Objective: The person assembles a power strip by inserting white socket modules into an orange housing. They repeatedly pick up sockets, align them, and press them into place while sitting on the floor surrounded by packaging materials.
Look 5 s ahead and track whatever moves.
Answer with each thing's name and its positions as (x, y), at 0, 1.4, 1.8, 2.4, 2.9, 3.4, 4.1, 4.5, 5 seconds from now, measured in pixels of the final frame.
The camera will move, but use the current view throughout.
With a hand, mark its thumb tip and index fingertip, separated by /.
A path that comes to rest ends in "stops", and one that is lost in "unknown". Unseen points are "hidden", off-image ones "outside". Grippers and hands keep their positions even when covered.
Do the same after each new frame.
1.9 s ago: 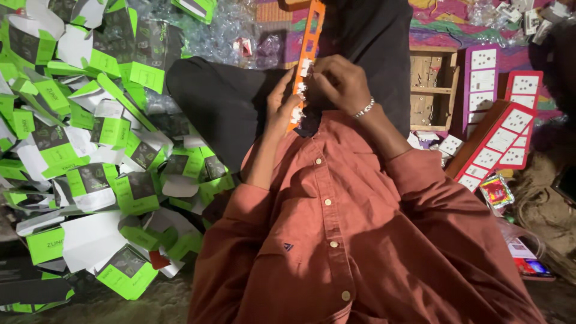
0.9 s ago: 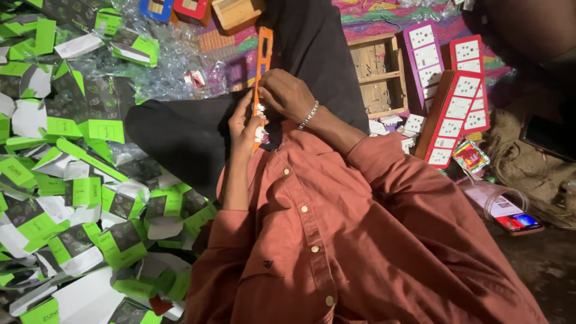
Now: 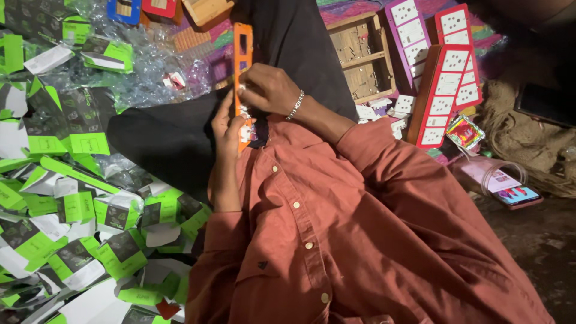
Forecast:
orange power strip faceplate: (242, 87) (239, 87) (240, 87) (241, 87) (214, 86) stops
left hand: (243, 116)/(235, 89) (239, 119)/(233, 89) (240, 119)/(233, 88) (241, 119)/(233, 88) (226, 111)/(212, 90) stops
right hand: (244, 87)/(245, 81) (239, 93)/(240, 81) (237, 88)/(239, 80) (235, 85)/(238, 78) (370, 67)/(374, 67) (359, 85)/(357, 83) (371, 69)/(373, 65) (370, 72)/(375, 71) (378, 70)/(379, 69)

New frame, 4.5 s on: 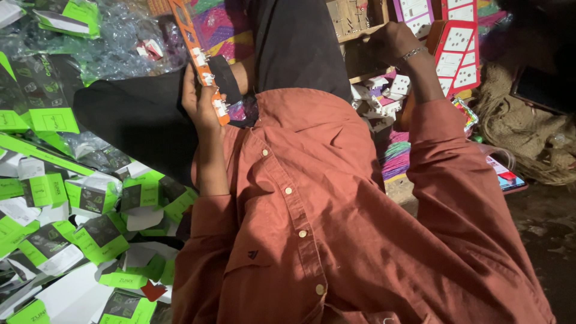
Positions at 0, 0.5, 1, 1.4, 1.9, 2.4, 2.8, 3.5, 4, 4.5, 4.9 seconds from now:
orange power strip faceplate: (198, 57) (198, 57) (206, 53) (209, 58) (208, 64) (202, 65) (212, 60) (270, 52) (267, 60) (251, 65) (228, 70)
white switch module: hidden hidden hidden hidden hidden hidden (384, 90) (328, 67) (276, 47) (258, 47) (232, 47)
left hand: (210, 83)/(194, 60) (211, 81)/(195, 60) (212, 88)/(201, 58) (208, 99)/(205, 60) (208, 94)/(204, 61) (206, 93)/(190, 60) (234, 92)/(200, 58) (265, 99)/(263, 78) (265, 100)/(264, 78) (260, 104)/(247, 53) (242, 106)/(226, 48)
right hand: (366, 47)/(371, 45) (374, 44)/(375, 43) (359, 47)/(360, 45) (375, 44)/(373, 38) (377, 106)/(384, 97) (370, 115)/(375, 102) (388, 93)/(394, 78) (274, 65)/(276, 46) (280, 59)/(291, 47) (352, 39)/(358, 43) (358, 67)/(360, 55)

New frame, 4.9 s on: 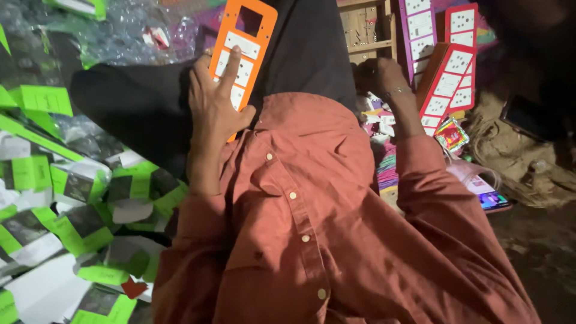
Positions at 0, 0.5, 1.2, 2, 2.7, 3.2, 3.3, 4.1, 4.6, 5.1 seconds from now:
orange power strip faceplate: (236, 68) (266, 67) (268, 67) (263, 67) (264, 68) (262, 68) (259, 71) (260, 57) (201, 64) (206, 68)
white switch module: (243, 46) (278, 55) (280, 55) hidden hidden hidden hidden (267, 52) (190, 36) (196, 43)
left hand: (245, 105)/(237, 46) (264, 101)/(270, 59) (274, 96)/(269, 55) (273, 97)/(267, 53) (274, 99)/(269, 53) (277, 98)/(268, 56) (277, 97)/(268, 54) (268, 95)/(243, 44) (195, 71)/(217, 51) (199, 82)/(224, 56)
right hand: (360, 80)/(363, 68) (362, 67)/(369, 65) (352, 41)/(351, 40) (283, 51)/(278, 41) (276, 48)/(272, 37) (276, 59)/(270, 52) (276, 54)/(274, 45) (299, 28)/outside (355, 64)/(364, 40) (365, 45)/(365, 38)

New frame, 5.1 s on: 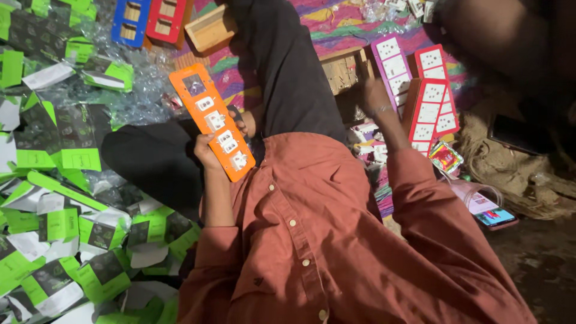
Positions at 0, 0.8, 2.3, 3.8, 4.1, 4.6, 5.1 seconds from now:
orange power strip faceplate: (213, 122) (214, 122) (215, 121) (224, 116) (229, 115) (235, 115) (235, 115)
white switch module: (204, 103) (204, 104) (207, 103) (215, 98) (221, 98) (230, 96) (230, 96)
left hand: (207, 134)/(228, 111) (211, 132)/(231, 107) (212, 132)/(225, 106) (217, 130)/(241, 106) (220, 131)/(238, 104) (228, 125)/(245, 103) (229, 127)/(246, 106)
right hand: (350, 89)/(349, 84) (355, 45)/(354, 48) (343, 45)/(342, 47) (350, 30)/(351, 32) (263, 79)/(261, 76) (238, 95)/(237, 88) (241, 94)/(239, 92)

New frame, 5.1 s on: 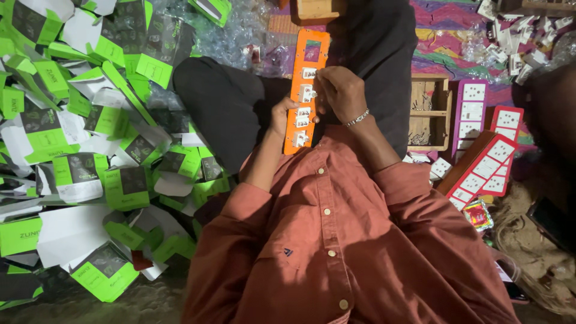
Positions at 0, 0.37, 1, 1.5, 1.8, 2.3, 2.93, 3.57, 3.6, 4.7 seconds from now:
orange power strip faceplate: (306, 92) (306, 95) (301, 95) (302, 95) (302, 96) (302, 95) (298, 94) (293, 95) (289, 94) (275, 88)
white switch module: (309, 73) (309, 74) (305, 74) (304, 74) (305, 76) (305, 75) (299, 74) (293, 75) (289, 74) (274, 71)
left hand: (295, 101)/(317, 88) (293, 102)/(314, 85) (287, 102)/(310, 89) (288, 103)/(311, 91) (289, 103)/(312, 90) (289, 102)/(311, 90) (283, 102)/(310, 89) (274, 105)/(308, 90) (272, 104)/(305, 90) (280, 105)/(284, 82)
right hand: (323, 76)/(322, 73) (321, 76)/(321, 71) (317, 77)/(318, 72) (319, 77)/(321, 73) (316, 77)/(321, 72) (317, 80)/(320, 75) (318, 95)/(317, 72) (326, 96)/(307, 74) (323, 96)/(303, 78) (362, 99)/(363, 97)

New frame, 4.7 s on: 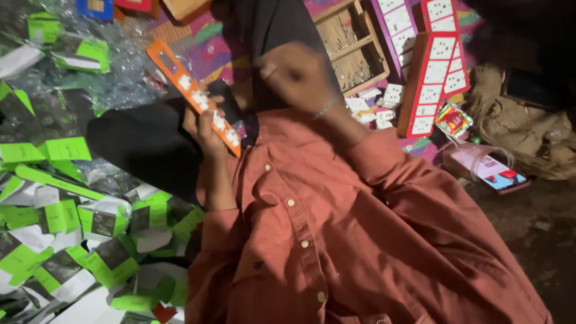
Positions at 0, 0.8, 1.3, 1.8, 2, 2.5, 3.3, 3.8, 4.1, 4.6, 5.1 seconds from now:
orange power strip faceplate: (196, 97) (230, 88) (236, 85) (235, 80) (235, 81) (237, 79) (234, 86) (234, 88) (236, 86) stops
white switch module: (184, 82) (237, 75) (243, 73) (244, 68) (244, 68) (245, 67) (239, 73) (239, 76) (242, 75) stops
left hand: (209, 111)/(203, 86) (244, 98)/(237, 81) (247, 98)/(242, 78) (247, 97)/(239, 74) (248, 97)/(240, 74) (250, 97)/(242, 74) (244, 96)/(250, 81) (242, 103)/(244, 92) (243, 103)/(245, 92) (243, 102)/(245, 86) (245, 102)/(248, 87)
right hand: (273, 69)/(274, 65) (345, 62)/(349, 58) (343, 61)/(344, 62) (321, 34)/(318, 24) (291, 45)/(288, 43) (271, 75)/(267, 72) (253, 83)/(254, 57) (251, 88)/(252, 58) (253, 85)/(253, 56) (259, 86)/(255, 63) (260, 83)/(258, 65)

